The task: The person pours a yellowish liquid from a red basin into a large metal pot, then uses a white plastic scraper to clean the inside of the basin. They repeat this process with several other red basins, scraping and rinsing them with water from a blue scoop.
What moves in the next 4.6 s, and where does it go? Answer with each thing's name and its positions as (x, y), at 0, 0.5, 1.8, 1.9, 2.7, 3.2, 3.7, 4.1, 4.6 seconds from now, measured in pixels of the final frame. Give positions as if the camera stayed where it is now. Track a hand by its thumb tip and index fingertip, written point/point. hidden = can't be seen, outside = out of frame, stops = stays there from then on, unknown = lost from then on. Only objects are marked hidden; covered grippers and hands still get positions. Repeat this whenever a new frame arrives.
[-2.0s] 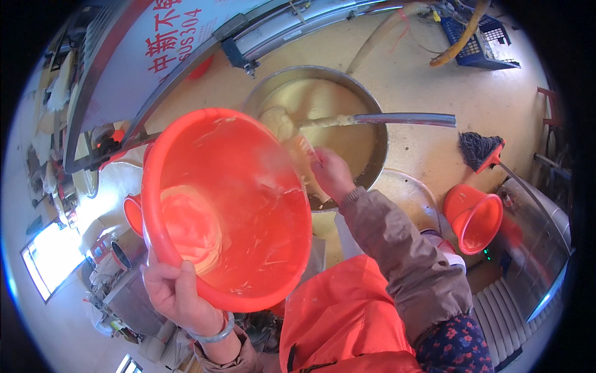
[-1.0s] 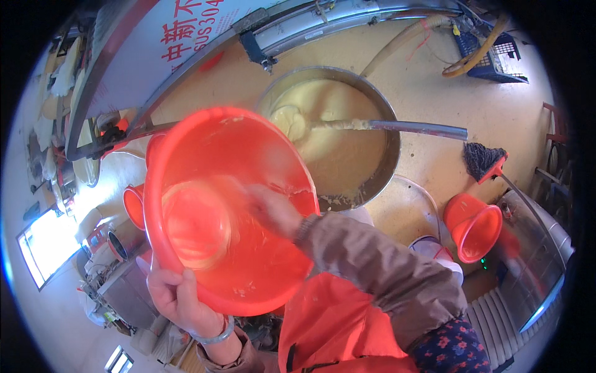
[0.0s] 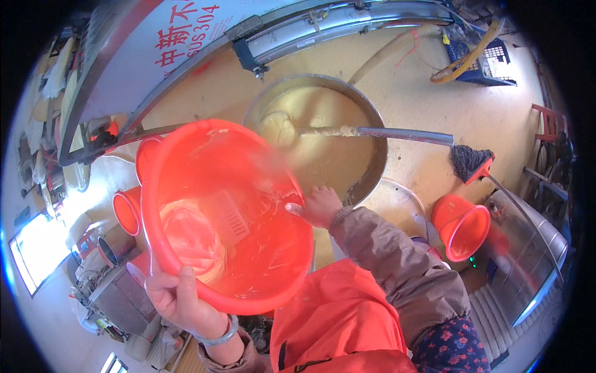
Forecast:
red plastic basin: (227, 216) (216, 225) (218, 250) stops
long-handled metal ladle: (356, 131) (356, 131) (356, 131) (356, 131) (356, 131) (351, 128) (333, 154) (333, 173) (331, 186)
left hand: (185, 274)/(175, 281) (172, 285)/(167, 293) (205, 282)/(200, 277) (206, 279)/(202, 276) (259, 267)/(261, 265) (252, 254)/(252, 248) (366, 171)/(375, 175) (337, 165)/(341, 174) (301, 142)/(309, 147)
right hand: (285, 208)/(310, 207) (278, 168)/(294, 154) (318, 188)/(318, 169) (320, 189)/(321, 170) (317, 191)/(311, 177) (380, 145)/(366, 118) (402, 199)/(387, 161) (379, 238)/(378, 196) (370, 260)/(380, 219)

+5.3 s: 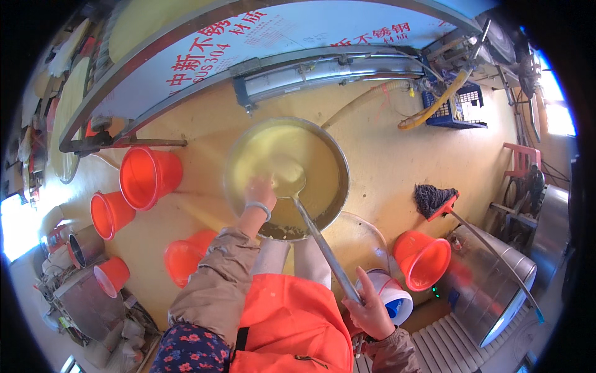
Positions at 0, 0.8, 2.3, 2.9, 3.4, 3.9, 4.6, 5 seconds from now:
long-handled metal ladle: (315, 231) (321, 227) (264, 216) (297, 205) (291, 226) (267, 197) (294, 200) (286, 228)
left hand: (270, 190)/(270, 174) (302, 222)/(300, 221) (266, 208)/(261, 212) (301, 188)/(301, 192) (293, 222)/(293, 225) (271, 187)/(266, 192) (297, 188)/(293, 195) (280, 222)/(281, 229)
right hand: (347, 304)/(359, 272) (353, 300)/(364, 268) (281, 244)/(289, 235) (299, 234)/(312, 222) (301, 245)/(306, 236) (278, 223)/(285, 215) (300, 231)/(302, 217) (297, 244)/(301, 238)

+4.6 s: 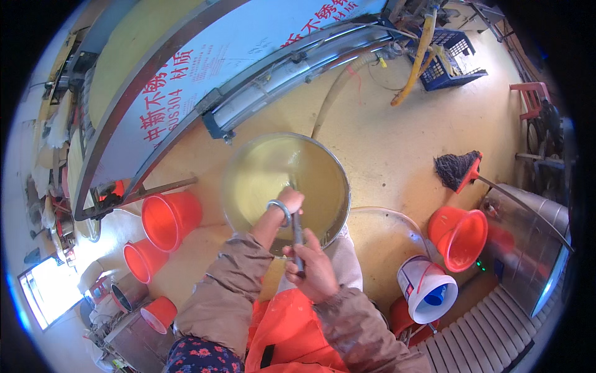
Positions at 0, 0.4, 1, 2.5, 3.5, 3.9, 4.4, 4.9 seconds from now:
long-handled metal ladle: (295, 216) (299, 243) (274, 227) (282, 222) (280, 240) (322, 235) (290, 243) (293, 224)
left hand: (302, 200)/(300, 209) (297, 237)/(300, 243) (276, 212)/(274, 215) (285, 209)/(283, 212) (280, 233)/(280, 238) (325, 214)/(324, 219) (293, 237)/(293, 245) (291, 212)/(289, 213)
right hand: (298, 250)/(303, 234) (307, 259)/(312, 253) (285, 254)/(298, 246) (288, 255)/(299, 239) (291, 261)/(295, 252) (318, 267)/(333, 244) (300, 263)/(308, 253) (298, 258)/(301, 241)

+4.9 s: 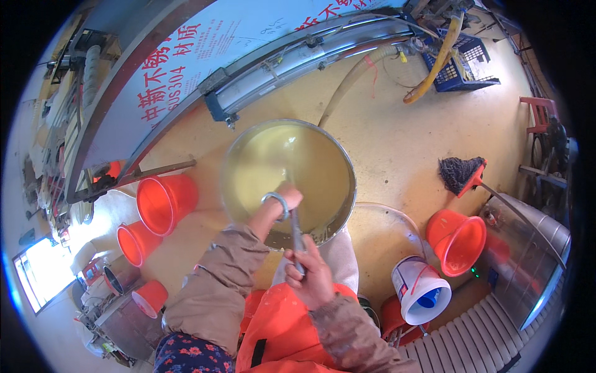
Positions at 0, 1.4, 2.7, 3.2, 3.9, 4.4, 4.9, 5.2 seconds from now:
long-handled metal ladle: (293, 216) (317, 244) (297, 249) (311, 205) (331, 174) stops
left hand: (291, 203)/(289, 204) (320, 232)/(317, 237) (321, 247)/(304, 246) (335, 200)/(340, 205) (228, 214)/(267, 202) (250, 189)/(250, 192) (340, 240)/(338, 232) (415, 284)/(416, 276)
right hand: (298, 255)/(301, 236) (324, 265)/(326, 256) (373, 295)/(362, 301) (385, 246)/(391, 209) (447, 289)/(442, 264) (390, 339)/(386, 328) (412, 315)/(411, 315) (416, 305)/(416, 305)

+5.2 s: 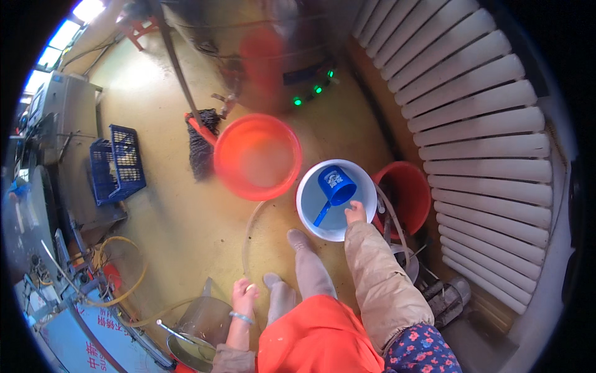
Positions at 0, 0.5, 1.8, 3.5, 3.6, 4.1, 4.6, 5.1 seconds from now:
blue water scoop: (335, 187) (341, 186) (328, 197) outside outside outside outside outside
left hand: (254, 287)/(249, 281) (336, 195)/(334, 175) (301, 207)/(295, 196) outside outside outside outside outside
right hand: (346, 209)/(351, 202) (339, 219)/(344, 217) (323, 222)/(325, 218) outside outside outside outside outside

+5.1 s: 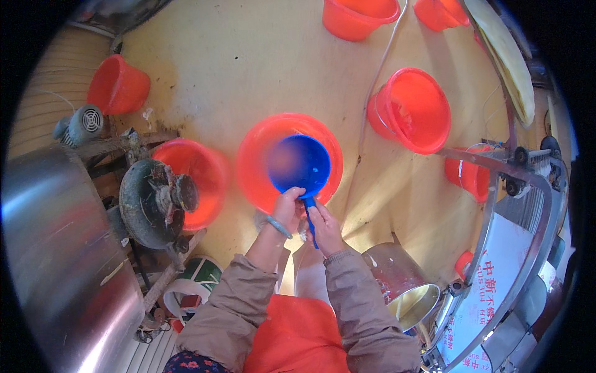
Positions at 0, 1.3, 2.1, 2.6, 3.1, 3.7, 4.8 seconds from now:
blue water scoop: (299, 168) (266, 147) (268, 140) (271, 139) (272, 138) (292, 172) (346, 143)
left hand: (301, 187)/(311, 186) (269, 168)/(262, 162) (273, 161)/(272, 153) (275, 161)/(268, 153) (275, 157)/(273, 152) (300, 191)/(307, 197) (300, 134)/(297, 132)
right hand: (312, 210)/(307, 202) (294, 145)/(286, 151) (271, 167)/(272, 158) (273, 171)/(273, 164) (276, 170)/(275, 162) (305, 207)/(302, 208) (338, 208)/(355, 188)

